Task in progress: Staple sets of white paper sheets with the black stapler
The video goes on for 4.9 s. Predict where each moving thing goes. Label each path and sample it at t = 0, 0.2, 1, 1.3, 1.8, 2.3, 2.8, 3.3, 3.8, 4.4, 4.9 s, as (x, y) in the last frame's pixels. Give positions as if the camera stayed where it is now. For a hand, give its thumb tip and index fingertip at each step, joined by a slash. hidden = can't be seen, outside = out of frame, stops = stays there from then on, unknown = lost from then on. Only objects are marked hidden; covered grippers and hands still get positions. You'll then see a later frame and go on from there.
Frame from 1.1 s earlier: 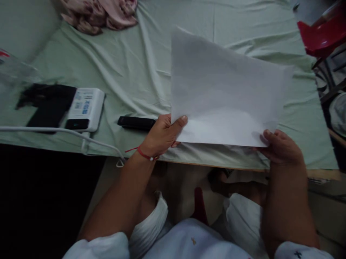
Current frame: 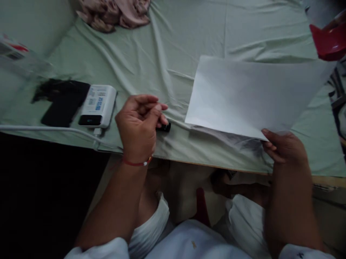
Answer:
stack of white paper sheets: (249, 97) (230, 108) (216, 106) (215, 110) (254, 104) (247, 112) (254, 109) (257, 104) (253, 102) (269, 83) (256, 119)
black stapler: (161, 126) (161, 126) (149, 120) stops
left hand: (164, 102)/(158, 101) (145, 99)/(144, 94) (165, 108)/(161, 96) (164, 108)/(162, 100) (189, 99)/(191, 101) (215, 114)/(201, 124) (218, 113)/(202, 125) (208, 101)/(199, 119) (212, 103)/(206, 114) (203, 116)/(195, 111) (210, 123)/(204, 111)
right hand: (259, 131)/(267, 131) (245, 135)/(254, 137) (233, 131)/(240, 132) (239, 125)/(240, 131) (278, 129)/(283, 130) (279, 129)/(276, 130) (282, 129)/(281, 131) (281, 125)/(285, 132) (283, 125)/(281, 126) (288, 125)/(305, 121) (269, 127)/(283, 122)

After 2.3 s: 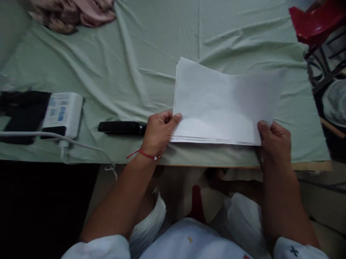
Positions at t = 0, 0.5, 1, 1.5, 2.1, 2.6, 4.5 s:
stack of white paper sheets: (223, 106) (228, 103) (230, 97) (224, 96) (235, 74) (231, 113) (236, 118)
left hand: (187, 113)/(177, 124) (189, 111)/(177, 125) (177, 99)/(173, 120) (177, 102)/(178, 114) (175, 115)/(166, 112) (182, 123)/(176, 111) (184, 123)/(184, 116)
right hand: (258, 121)/(256, 121) (260, 120)/(261, 122) (259, 116)/(264, 123) (259, 116)/(259, 117) (262, 116)/(279, 111) (247, 120)/(261, 113) (248, 120)/(260, 115)

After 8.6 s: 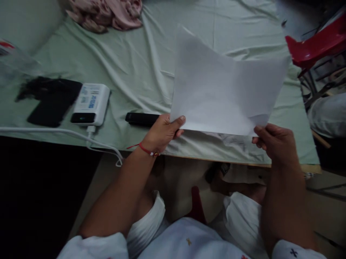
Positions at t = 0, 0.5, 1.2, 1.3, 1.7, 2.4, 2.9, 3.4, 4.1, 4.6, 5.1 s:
stack of white paper sheets: (223, 92) (232, 95) (235, 97) (229, 98) (210, 109) (209, 105) (208, 103) (240, 92) (242, 106) stops
left hand: (192, 115)/(180, 126) (198, 120)/(185, 129) (170, 112)/(171, 111) (154, 104)/(157, 104) (149, 105)/(151, 102) (155, 110)/(153, 101) (156, 106)/(157, 102) (191, 99)/(190, 103) (209, 113)/(200, 115) (205, 103)/(194, 119) (208, 108)/(196, 121)
right hand: (251, 126)/(256, 137) (250, 134)/(254, 131) (248, 133)/(255, 131) (245, 133)/(252, 131) (231, 134)/(235, 133) (223, 131)/(229, 131) (228, 122)/(232, 123) (255, 121)/(261, 121) (262, 123)/(264, 123) (264, 122)/(267, 125) (264, 122)/(268, 124)

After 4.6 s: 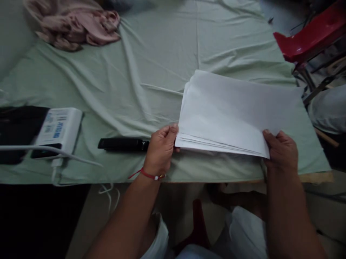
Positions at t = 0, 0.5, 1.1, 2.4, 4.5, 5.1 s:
stack of white paper sheets: (231, 115) (232, 114) (231, 118) (235, 84) (233, 118) (230, 118)
left hand: (187, 120)/(178, 137) (192, 124)/(181, 139) (187, 125)/(181, 133) (178, 128)/(174, 123) (184, 143)/(183, 146) (194, 134)/(193, 129)

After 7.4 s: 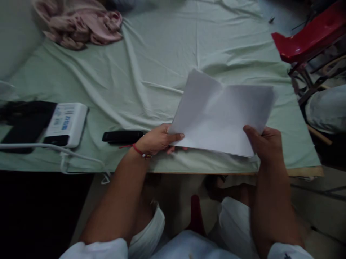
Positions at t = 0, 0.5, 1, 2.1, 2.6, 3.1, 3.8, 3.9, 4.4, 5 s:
stack of white paper sheets: (222, 117) (213, 98) (212, 100) (220, 100) (226, 101) (232, 98) (196, 116) (196, 115) (195, 114) (217, 107)
left hand: (193, 138)/(184, 142) (182, 130)/(176, 130) (188, 134)/(176, 133) (188, 129)/(180, 127) (180, 120)/(177, 119) (166, 118)/(163, 120) (127, 118)/(133, 116) (128, 119)/(134, 115) (136, 123)/(137, 112) (146, 117)/(153, 113)
right hand: (243, 127)/(247, 134) (243, 128)/(247, 138) (238, 129)/(244, 138) (237, 132)/(244, 132) (241, 127)/(250, 130) (244, 128)/(257, 133) (214, 133)/(228, 138) (213, 132)/(227, 137) (212, 131)/(221, 134) (237, 129)/(243, 128)

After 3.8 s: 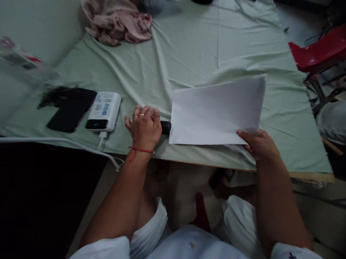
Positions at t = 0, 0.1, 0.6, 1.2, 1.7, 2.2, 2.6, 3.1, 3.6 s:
stack of white paper sheets: (217, 114) (217, 113) (216, 112) (237, 108) (242, 122) (240, 120) (243, 115) (248, 113) (239, 108)
left hand: (155, 110)/(158, 110) (157, 111)/(159, 108) (162, 115)/(162, 106) (182, 109)/(183, 107) (216, 124)/(211, 128) (206, 120)/(198, 129) (206, 120)/(195, 133) (207, 123)/(191, 135) (182, 108)/(189, 123)
right hand: (234, 131)/(246, 137) (232, 130)/(246, 136) (231, 129)/(239, 133) (255, 129)/(260, 129) (264, 133)/(269, 133) (264, 130)/(269, 133) (266, 128)/(269, 133) (266, 129)/(271, 135) (260, 124)/(264, 127)

